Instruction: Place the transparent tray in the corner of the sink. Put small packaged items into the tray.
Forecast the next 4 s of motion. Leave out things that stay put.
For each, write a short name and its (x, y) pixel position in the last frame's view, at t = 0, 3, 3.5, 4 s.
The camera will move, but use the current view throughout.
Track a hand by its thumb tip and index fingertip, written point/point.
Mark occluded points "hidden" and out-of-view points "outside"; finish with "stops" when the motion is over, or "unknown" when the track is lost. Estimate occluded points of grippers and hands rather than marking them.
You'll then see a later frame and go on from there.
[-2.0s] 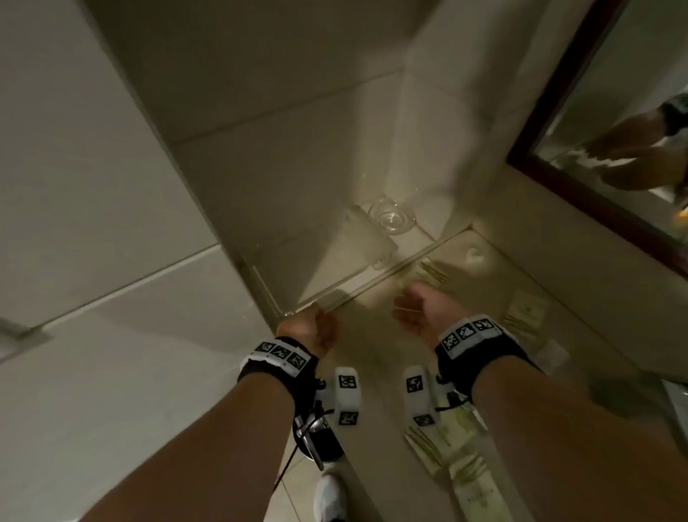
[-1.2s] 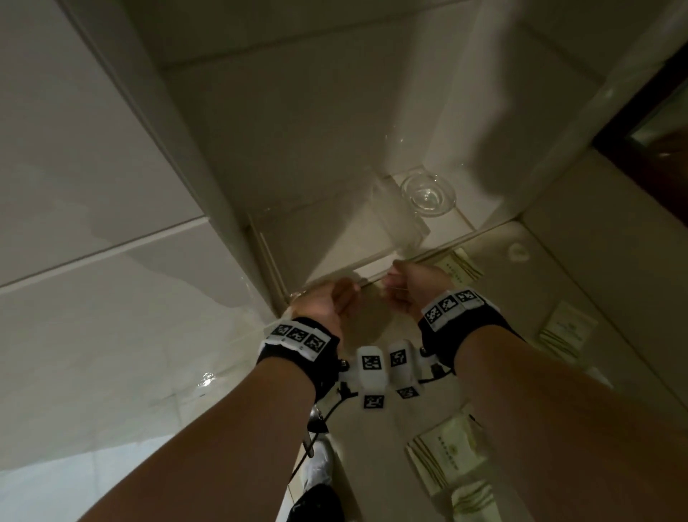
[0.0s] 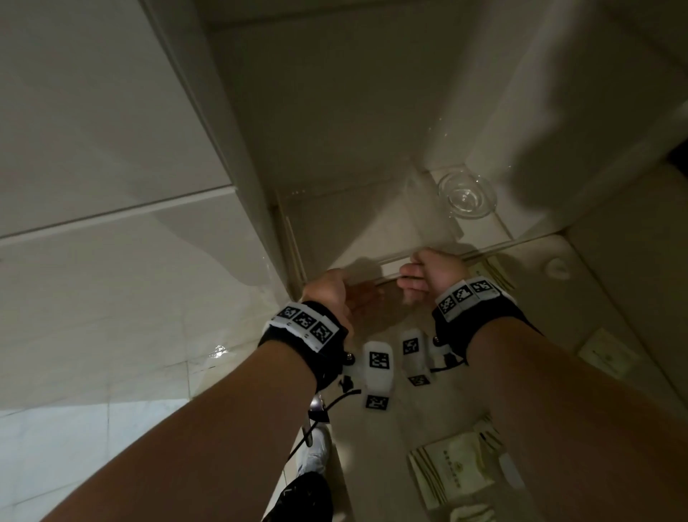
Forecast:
transparent plastic tray: (368, 235) hidden hidden (428, 348)

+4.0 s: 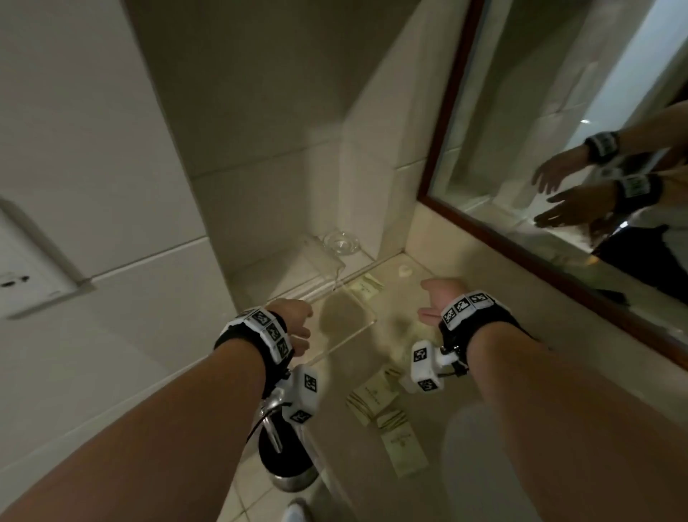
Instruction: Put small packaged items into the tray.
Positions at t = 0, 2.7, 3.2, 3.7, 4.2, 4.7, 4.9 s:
small cream striped packet: (365, 286) (365, 286) (365, 286) (365, 286) (383, 303) (414, 273) (411, 266)
right hand: (419, 284)/(424, 288) (467, 302)/(463, 306) (464, 304)/(461, 307) (467, 304)/(465, 309) (476, 305)/(473, 309) (459, 294)/(456, 297) (459, 299)/(460, 298)

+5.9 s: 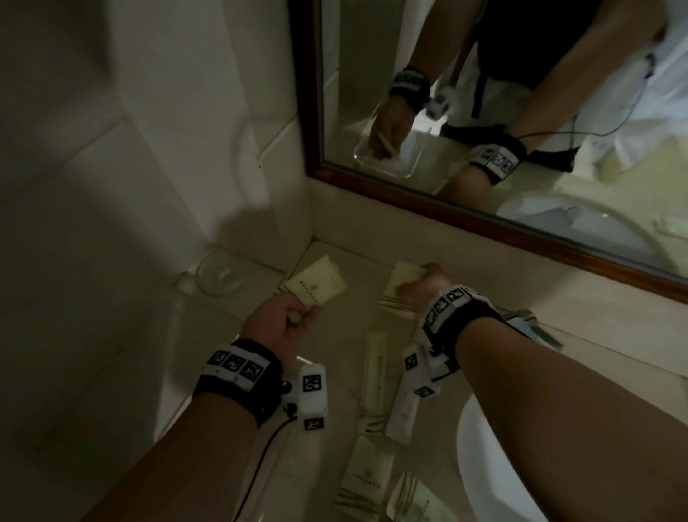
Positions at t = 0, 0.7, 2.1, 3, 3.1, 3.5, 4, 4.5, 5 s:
small cream striped packet: (313, 284) (327, 442) (235, 415) (237, 383) (236, 384) (243, 386) (245, 380) (247, 374) (250, 382)
small cream striped packet: (402, 288) (451, 315) (300, 374) (286, 396) (279, 398) (272, 409) (272, 406) (270, 405) (287, 396)
left hand: (305, 308)/(306, 296) (305, 365)/(304, 364) (230, 420)/(219, 401) (238, 400)/(243, 381) (234, 399)/(240, 382) (232, 407)/(243, 387) (245, 405)/(255, 396) (243, 407)/(254, 394) (228, 399)/(241, 389)
right hand: (397, 284)/(419, 270) (444, 325)/(456, 303) (312, 364)/(312, 357) (297, 387)/(297, 375) (292, 388)/(294, 378) (283, 387)/(273, 392) (276, 394)/(278, 392) (268, 396)/(268, 400) (297, 370)/(287, 384)

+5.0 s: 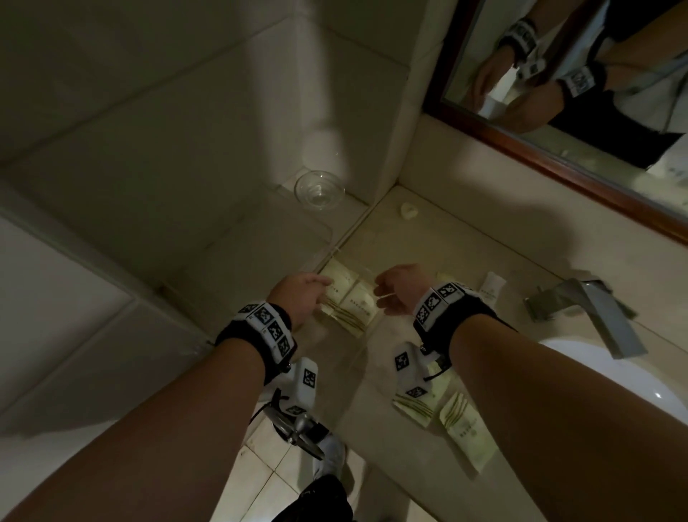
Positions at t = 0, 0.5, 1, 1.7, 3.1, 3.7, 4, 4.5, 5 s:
cream striped sachet: (468, 430) (468, 430) (468, 430) (468, 430) (490, 401) (397, 360) (390, 359) (411, 371) (422, 310)
cream striped sachet: (420, 400) (420, 400) (420, 400) (420, 400) (420, 400) (420, 400) (420, 400) (422, 407) (460, 353)
left hand: (323, 288)/(334, 283) (401, 247)/(403, 246) (520, 335)/(525, 336) (449, 417)/(450, 418) (495, 421)/(493, 404) (407, 369)/(401, 365) (398, 364)/(392, 363) (412, 376)/(413, 380) (427, 326)/(421, 321)
right hand: (385, 280)/(375, 288) (485, 262)/(479, 268) (643, 377)/(659, 378) (550, 444)/(543, 444) (509, 418)/(514, 409) (451, 358)/(453, 355) (452, 376)/(454, 382) (418, 396)/(422, 388) (449, 341)/(456, 333)

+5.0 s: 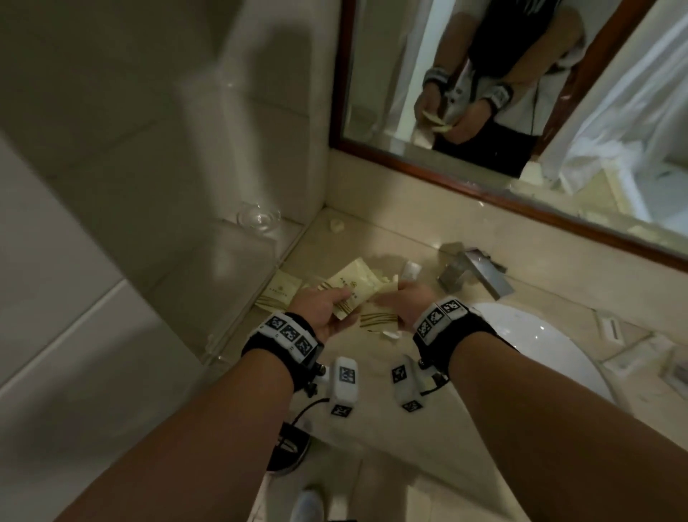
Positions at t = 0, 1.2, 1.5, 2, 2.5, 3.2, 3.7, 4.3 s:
cream striped sachet: (349, 286) (258, 321) (264, 324) (275, 328) (259, 324) (254, 324) (257, 329) (257, 329)
cream striped sachet: (380, 308) (327, 318) (320, 315) (313, 318) (310, 323) (282, 348) (277, 353) (275, 353)
left hand: (352, 293)/(350, 294) (245, 325)/(242, 314) (250, 333)/(250, 316) (261, 326)/(275, 322) (267, 348)/(266, 343) (255, 344)/(268, 343) (250, 344)/(268, 337) (252, 336)/(266, 336)
right hand: (371, 303)/(376, 297) (336, 301)/(337, 302) (331, 295)/(328, 295) (325, 296)/(321, 294) (319, 302)/(315, 301) (302, 313)/(295, 316) (297, 332)/(279, 333) (296, 344)/(272, 342)

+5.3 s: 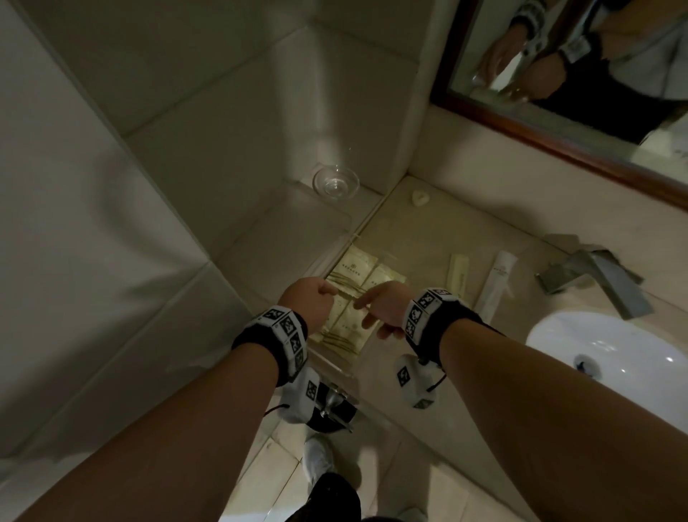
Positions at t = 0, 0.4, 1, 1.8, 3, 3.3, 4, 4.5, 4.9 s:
left hand: (329, 294)/(339, 292) (418, 267)/(426, 271) outside outside outside outside outside outside outside
right hand: (378, 305)/(355, 310) (481, 288)/(464, 290) outside outside outside outside outside outside outside

